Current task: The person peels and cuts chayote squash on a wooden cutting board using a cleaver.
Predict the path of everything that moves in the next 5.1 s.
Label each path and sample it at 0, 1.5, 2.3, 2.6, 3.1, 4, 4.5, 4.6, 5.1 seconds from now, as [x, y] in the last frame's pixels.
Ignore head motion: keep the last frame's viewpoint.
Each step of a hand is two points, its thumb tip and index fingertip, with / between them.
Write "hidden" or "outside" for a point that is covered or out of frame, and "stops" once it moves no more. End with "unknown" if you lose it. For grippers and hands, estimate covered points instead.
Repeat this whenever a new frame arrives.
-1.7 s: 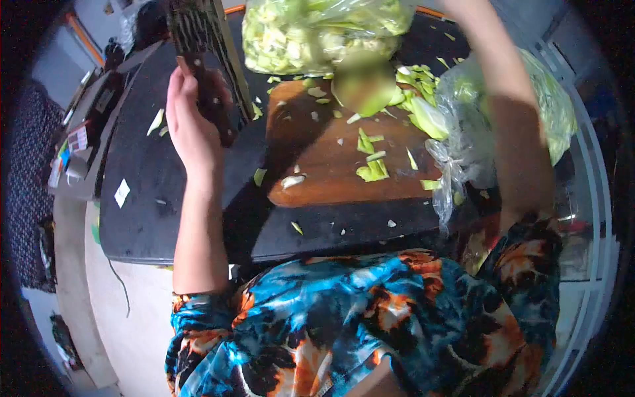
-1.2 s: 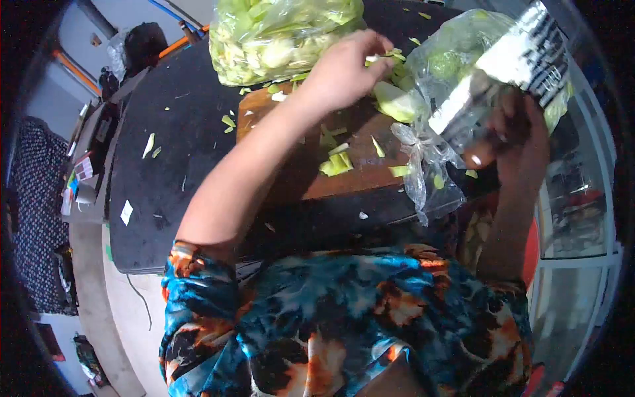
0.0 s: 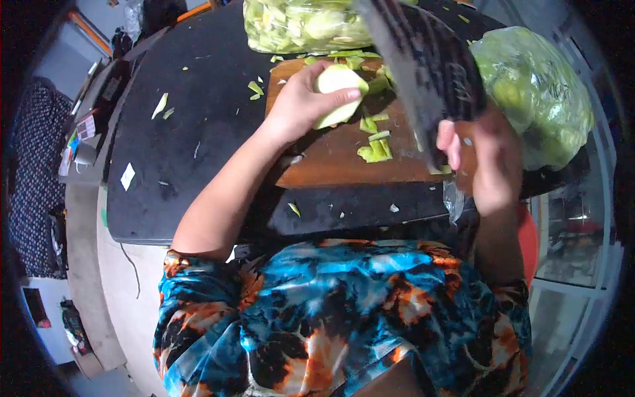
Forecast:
cleaver with wooden handle: [432, 69] [352, 116] [455, 67] [479, 70] [414, 82] [406, 102] [399, 109] [397, 109] [389, 114]
peeled pale chayote piece: [337, 94] [359, 66] [334, 77] [339, 79] [341, 89] [351, 103] [361, 116] stops
left hand: [360, 95]/[342, 75] [360, 106]/[332, 66] [352, 74]/[343, 59] [354, 77]/[352, 59] [362, 86]/[363, 73] [371, 94]/[369, 83] [377, 110]/[375, 106] stops
right hand: [479, 120]/[445, 99] [361, 187]/[329, 150] [474, 76]/[463, 51] [519, 82]/[509, 59] [460, 77]/[444, 77] [438, 86]/[424, 95] [425, 91]/[423, 99] [421, 92]/[427, 101] [410, 93]/[401, 100]

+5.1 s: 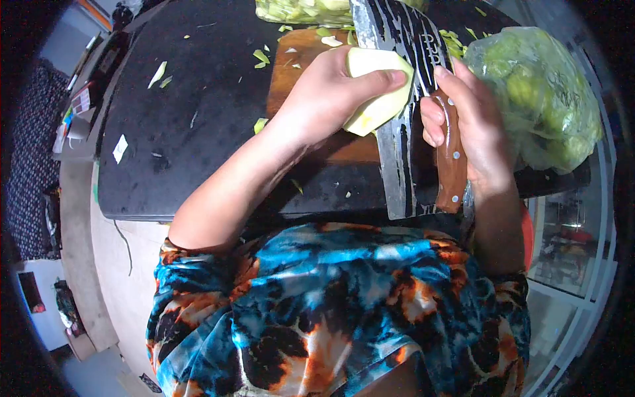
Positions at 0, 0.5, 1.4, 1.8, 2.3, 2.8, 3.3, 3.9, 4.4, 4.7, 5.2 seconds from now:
cleaver with wooden handle: [415, 89] [417, 96] outside [425, 20] [363, 26] [470, 67] [460, 62] [443, 64] [419, 54] [418, 45] [396, 93]
peeled pale chayote piece: [378, 88] [378, 95] [407, 66] [402, 123] [470, 128] [475, 142] [468, 139] [461, 120] [446, 107] [433, 94] [394, 89]
left hand: [404, 83]/[400, 77] [407, 94]/[403, 90] [341, 10]/[386, 12] [368, 47]/[406, 65] [219, 60]/[284, 36] [368, 91]/[349, 80] [364, 74]/[341, 88] [389, 32]/[383, 82] [368, 34]/[393, 79] [369, 50]/[392, 79] [362, 67]/[391, 85]
right hand: [440, 70]/[428, 77] [442, 66]/[433, 78] [388, 73]/[391, 41] [384, 150]/[396, 94] [447, 141]/[462, 92] [448, 154]/[464, 101] [444, 141]/[454, 110] [443, 108]/[440, 88] [424, 95]/[428, 70] [417, 74]/[415, 62] [460, 63]/[402, 55]

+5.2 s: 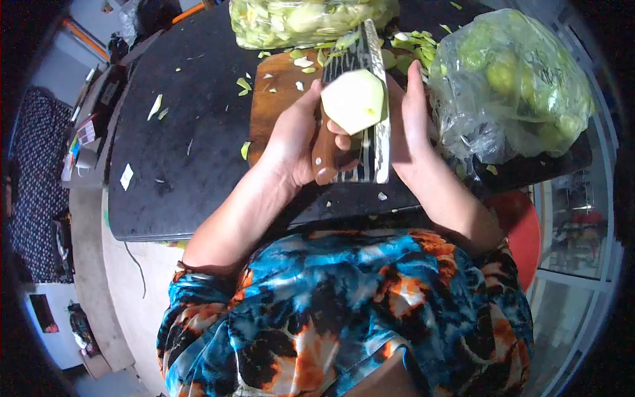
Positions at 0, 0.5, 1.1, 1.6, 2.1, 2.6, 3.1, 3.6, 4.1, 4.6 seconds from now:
cleaver with wooden handle: [355, 104] [278, 87] [310, 47] [271, 84] [243, 74] [222, 68] [231, 70] [239, 73] [264, 85] [271, 86]
peeled pale chayote piece: [353, 100] [268, 84] [308, 82] outside hidden hidden hidden hidden hidden hidden
plastic bag of whole chayotes: [510, 87] [510, 87] [510, 87] [510, 87] [510, 87] [510, 87] [510, 87] [510, 87] [518, 87] [524, 86]
handful of chayote peels: hidden [377, 66] [377, 66] [377, 66] [377, 66] [360, 62] [364, 31] hidden hidden hidden
left hand: [321, 85]/[349, 98] [237, 77]/[267, 78] [278, 76]/[308, 88] [248, 85]/[253, 96] unknown
right hand: [415, 62]/[358, 66] [517, 126]/[511, 95] [305, 130]/[284, 67] outside unknown

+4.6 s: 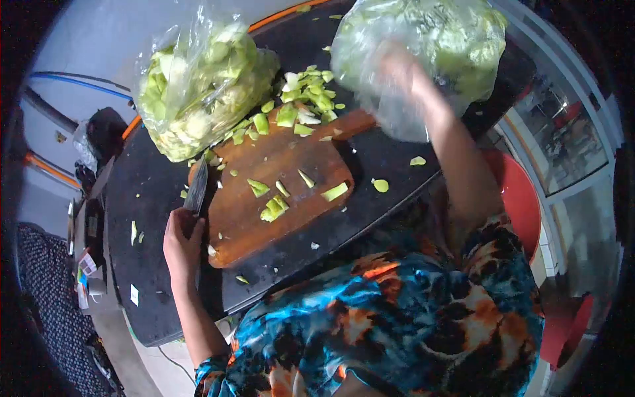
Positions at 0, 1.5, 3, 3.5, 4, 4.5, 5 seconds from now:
cleaver with wooden handle: [195, 197] [195, 195] [219, 201] [283, 131] [277, 92] [214, 256] [262, 127]
whole green chayote: hidden hidden [160, 235] [212, 190] [237, 199] [211, 198] [214, 211]
plastic bag of whole chayotes: [419, 55] [412, 42] [276, 102] stops
left hand: [200, 222]/[189, 215] [199, 224]/[188, 214] [176, 254]/[149, 227] [226, 213]/[194, 185] [227, 213]/[209, 189] [219, 208]/[208, 185] [230, 220]/[207, 191]
right hand: [373, 56]/[374, 48] [369, 43]/[376, 35] [219, 234]/[244, 217] [319, 122]/[323, 78] [295, 139]/[298, 130] [245, 292]/[266, 252] [273, 139]/[305, 135]

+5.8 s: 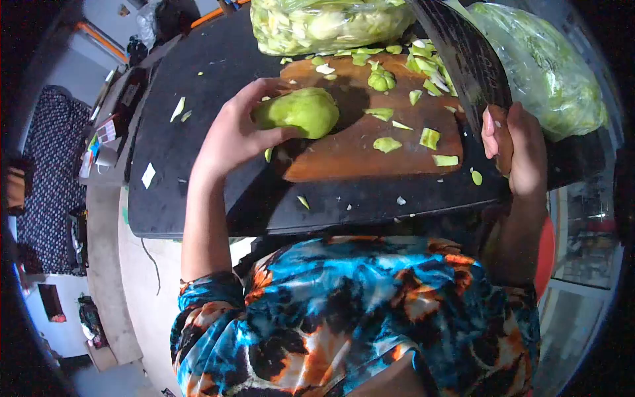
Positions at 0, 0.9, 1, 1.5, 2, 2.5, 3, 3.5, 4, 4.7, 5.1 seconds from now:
cleaver with wooden handle: [471, 69] [344, 165] [336, 176] [379, 94] [423, 43] [354, 104] [356, 80] [356, 167] [430, 54] [358, 151] [416, 53]
whole green chayote: [297, 113] [340, 104] [340, 107] [320, 110] [322, 119] [343, 164] [348, 141] [339, 97] [344, 116] [342, 92] [334, 104]
left hand: [295, 130]/[289, 92] [348, 130]/[331, 95] [345, 127]/[325, 99] [337, 118]/[314, 84] [302, 123]/[323, 94] [352, 147]/[342, 102] [309, 108]/[369, 109] [331, 131]/[336, 109] [357, 134]/[343, 90] [310, 130]/[324, 119] [293, 88]/[341, 86]
right hand: [507, 102]/[492, 134] [355, 230]/[397, 199] [347, 239]/[389, 205] [399, 148]/[422, 143] [429, 65]/[445, 85] [368, 155]/[400, 146] [356, 135]/[387, 132] [377, 239]/[417, 195] [438, 80]/[457, 99] [374, 201]/[412, 166] [440, 101]/[453, 115]

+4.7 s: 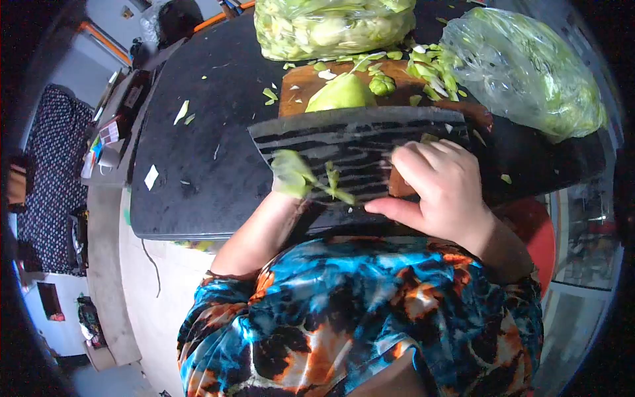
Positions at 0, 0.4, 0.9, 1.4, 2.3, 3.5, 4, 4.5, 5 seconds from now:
cleaver with wooden handle: [357, 154] [413, 59] [404, 59] [356, 143] [363, 139] [438, 56] [458, 63] [425, 76] [340, 167]
whole green chayote: [342, 97] [335, 108] [339, 130] [331, 85] [340, 84] [354, 85] [399, 138] [343, 92] [326, 94]
left hand: [311, 135]/[325, 123] [295, 93]/[341, 91] [305, 132]/[349, 107] [308, 112]/[339, 113] [315, 121]/[342, 120] [347, 111]/[354, 55] [377, 156]/[393, 107] [306, 76]/[352, 77] [297, 85]/[349, 87]
right hand: [373, 202]/[409, 168] [436, 105]/[450, 119] [413, 81]/[435, 99] [376, 199]/[417, 175] [386, 188]/[420, 169] [462, 84]/[458, 111] [481, 88]/[472, 115] [446, 118]/[446, 133] [361, 222]/[386, 182]

